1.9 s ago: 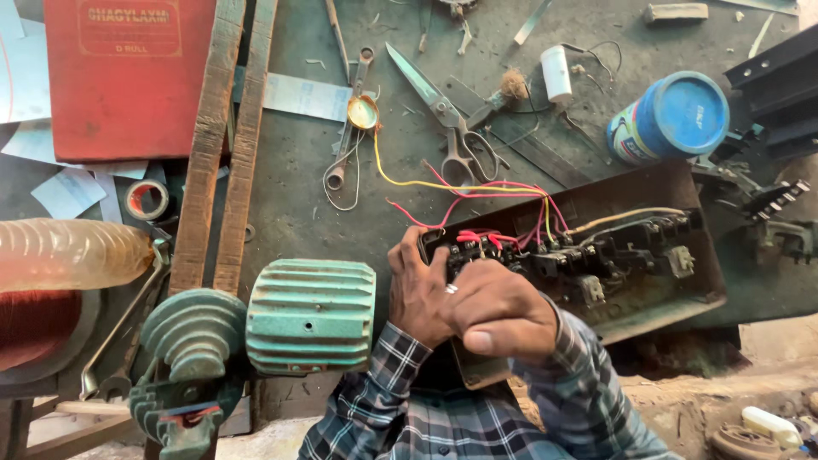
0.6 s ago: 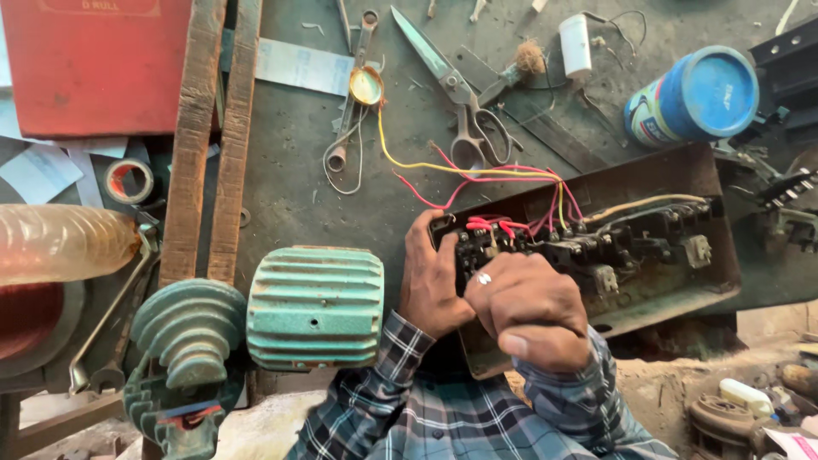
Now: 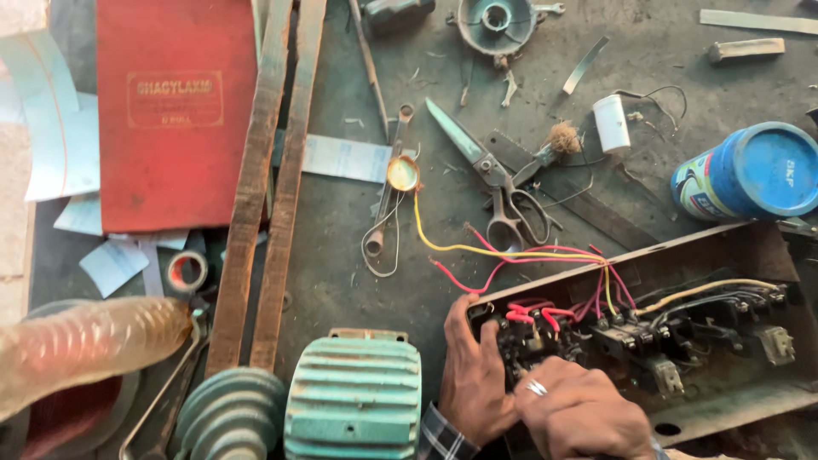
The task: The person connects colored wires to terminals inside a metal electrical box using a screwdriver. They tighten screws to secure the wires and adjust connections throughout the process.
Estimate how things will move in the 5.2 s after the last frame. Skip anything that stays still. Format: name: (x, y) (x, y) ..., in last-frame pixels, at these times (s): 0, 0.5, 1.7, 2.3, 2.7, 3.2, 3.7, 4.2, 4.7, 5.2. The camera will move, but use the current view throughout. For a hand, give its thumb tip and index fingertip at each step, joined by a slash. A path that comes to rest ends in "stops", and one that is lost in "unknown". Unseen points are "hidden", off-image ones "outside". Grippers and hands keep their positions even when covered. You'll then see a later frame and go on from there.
screwdriver with green handle and yellow shaft: hidden hidden (613, 427) (571, 392) (561, 388) (547, 382) (557, 372) (586, 379) (631, 403) (611, 383)
left hand: (538, 372)/(491, 319) (534, 372)/(490, 316) (530, 385)/(506, 326) (530, 383)/(504, 326) (532, 385)/(500, 326) (555, 402)/(496, 320) (558, 403)/(497, 324) (568, 404)/(505, 326) (570, 408)/(513, 324) (570, 408)/(512, 324)
right hand: outside/(580, 453) (546, 428)/(570, 430) outside outside outside outside (615, 458)/(625, 454) (699, 440)/(671, 448) outside outside/(696, 450)

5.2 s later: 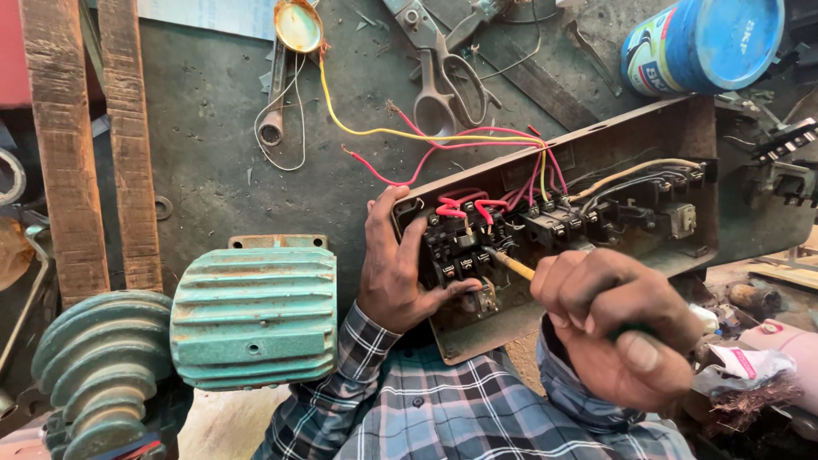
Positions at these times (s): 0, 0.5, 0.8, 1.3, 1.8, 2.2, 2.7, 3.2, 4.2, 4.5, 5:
screwdriver with green handle and yellow shaft: (527, 272) (506, 265) (504, 250) (495, 234) (519, 258) (601, 303) (582, 295) (578, 319) (738, 422) (697, 352) (660, 341)
metal electrical box with colored wires: (562, 226) (559, 234) (560, 224) (554, 213) (556, 223) (551, 231) (556, 230) (555, 238) (576, 254) (577, 240) (579, 226)
left hand: (479, 290)/(426, 210) (479, 285)/(426, 212) (481, 283)/(423, 209) (478, 277)/(419, 206) (479, 282)/(424, 208) (477, 284)/(427, 208) (479, 283)/(429, 209) (477, 283)/(427, 209) (476, 284)/(432, 242) (484, 280)/(479, 246) (473, 271)/(481, 241)
right hand: (631, 347)/(597, 330) (613, 371)/(602, 349) (603, 337)/(593, 328) (564, 300)/(578, 305) (626, 327)/(606, 324) (766, 419)/(721, 405) (718, 417)/(695, 400) outside/(669, 423) outside (794, 456)/(768, 423) (742, 422)/(713, 391)

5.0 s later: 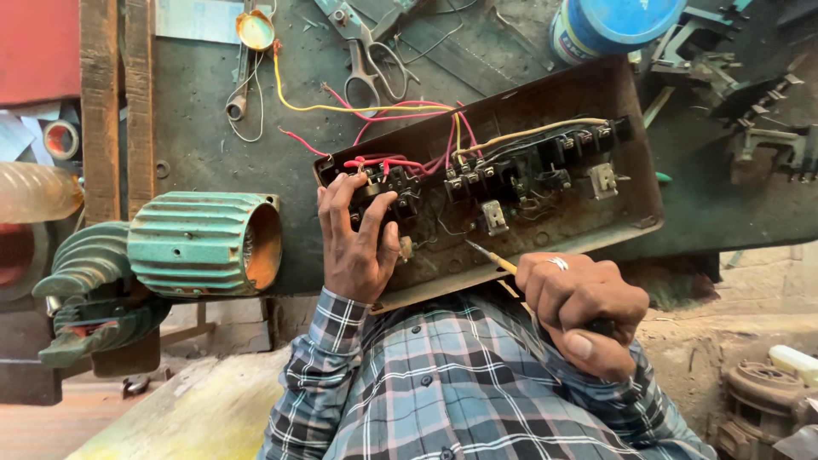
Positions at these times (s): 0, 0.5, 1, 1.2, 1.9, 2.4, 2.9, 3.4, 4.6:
screwdriver with green handle and yellow shaft: (510, 267) (530, 251) (535, 245) (525, 255) (518, 261) (455, 219) (391, 206) (345, 212) (331, 207)
metal electrical box with colored wires: (492, 185) (500, 183) (498, 183) (496, 182) (487, 189) (470, 196) (456, 196) stops
left hand: (391, 224)/(391, 193) (389, 226)/(395, 196) (392, 221)/(399, 195) (395, 220)/(400, 193) (391, 222)/(387, 192) (405, 223)/(401, 197) (409, 220)/(400, 195) (404, 224)/(401, 194) (403, 224)/(398, 192)
right hand: (576, 347)/(575, 329) (602, 326)/(599, 311) (609, 324)/(605, 311) (593, 335)/(597, 321) (604, 346)/(602, 323) (573, 304)/(559, 274) (481, 233)/(470, 224) (407, 245)/(412, 202) (352, 200)/(322, 177)

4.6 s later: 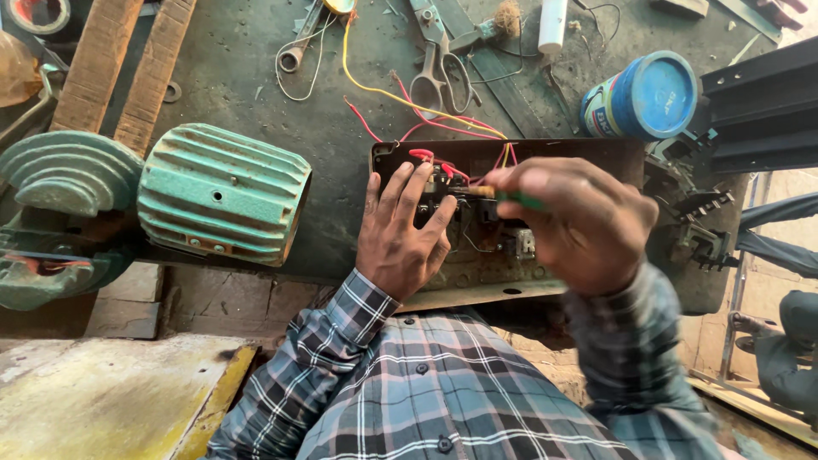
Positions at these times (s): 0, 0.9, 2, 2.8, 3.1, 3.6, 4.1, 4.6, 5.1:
screwdriver with green handle and yellow shaft: (488, 193) hidden hidden (493, 195) (510, 208) (650, 326) (697, 354) (649, 347) (557, 389)
metal electrical box with colored wires: (509, 222) (513, 225) (510, 224) (510, 226) (509, 229) (513, 224) (526, 231) (522, 233) (510, 222)
left hand: (440, 232)/(451, 199) (439, 222)/(413, 160) (440, 219)/(416, 160) (439, 219)/(413, 160) (430, 223)/(392, 170) (383, 239)/(354, 186) (388, 258)/(366, 214) (397, 275)/(360, 216) (379, 214)/(382, 171)
right hand: (495, 192)/(523, 161) (518, 181)/(510, 219) (554, 214)/(563, 218) (560, 180)/(553, 204) (612, 207)/(597, 230) (801, 437)/(758, 425) (762, 424)/(755, 436) (701, 423)/(706, 433) outside

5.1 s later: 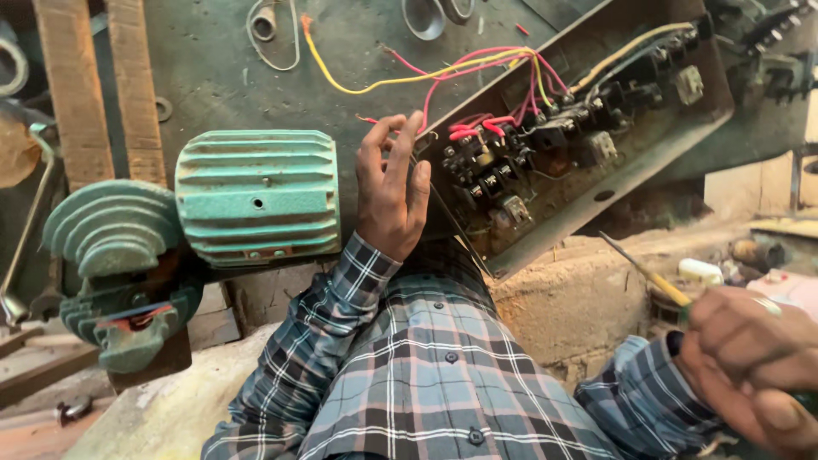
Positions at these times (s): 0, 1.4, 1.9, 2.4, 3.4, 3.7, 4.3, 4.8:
screwdriver with green handle and yellow shaft: (674, 293) (759, 289) (714, 292) (663, 272) (647, 249) stops
left hand: (422, 167)/(415, 118) (486, 217)/(475, 217) (407, 218)/(394, 208) (419, 164)/(426, 130) (440, 143)/(442, 139) (441, 152)/(446, 144) (441, 151)/(448, 138) (437, 160)/(446, 138)
right hand: (730, 376)/(741, 380) (785, 400)/(772, 386) (783, 378)/(772, 366) (724, 352)/(726, 346) (705, 320)/(714, 322) stops

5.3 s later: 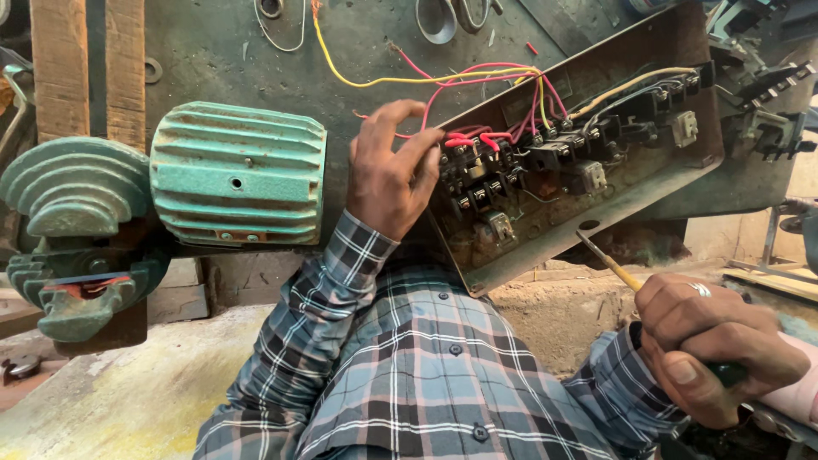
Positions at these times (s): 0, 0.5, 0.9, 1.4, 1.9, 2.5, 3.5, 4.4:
screwdriver with green handle and yellow shaft: (630, 281) (641, 284) (662, 290) (693, 323) (654, 321) (666, 327) (671, 328) (659, 332)
metal electrical box with colored wires: (569, 148) (580, 158) (584, 165) (575, 173) (575, 173) (575, 173) (599, 189) (617, 192)
left hand: (434, 158)/(438, 137) (459, 146)/(459, 126) (458, 149)/(441, 125) (352, 124)/(370, 86) (379, 106)/(367, 101) (362, 104)/(358, 94) (455, 164)/(459, 136) (418, 132)/(420, 108)
right hand: (672, 361)/(683, 360) (665, 360)/(676, 356) (670, 376)/(687, 372) (661, 408)/(683, 406) (644, 401)/(664, 400) (650, 407)/(672, 405) (650, 408)/(672, 406) (664, 416)/(681, 415)

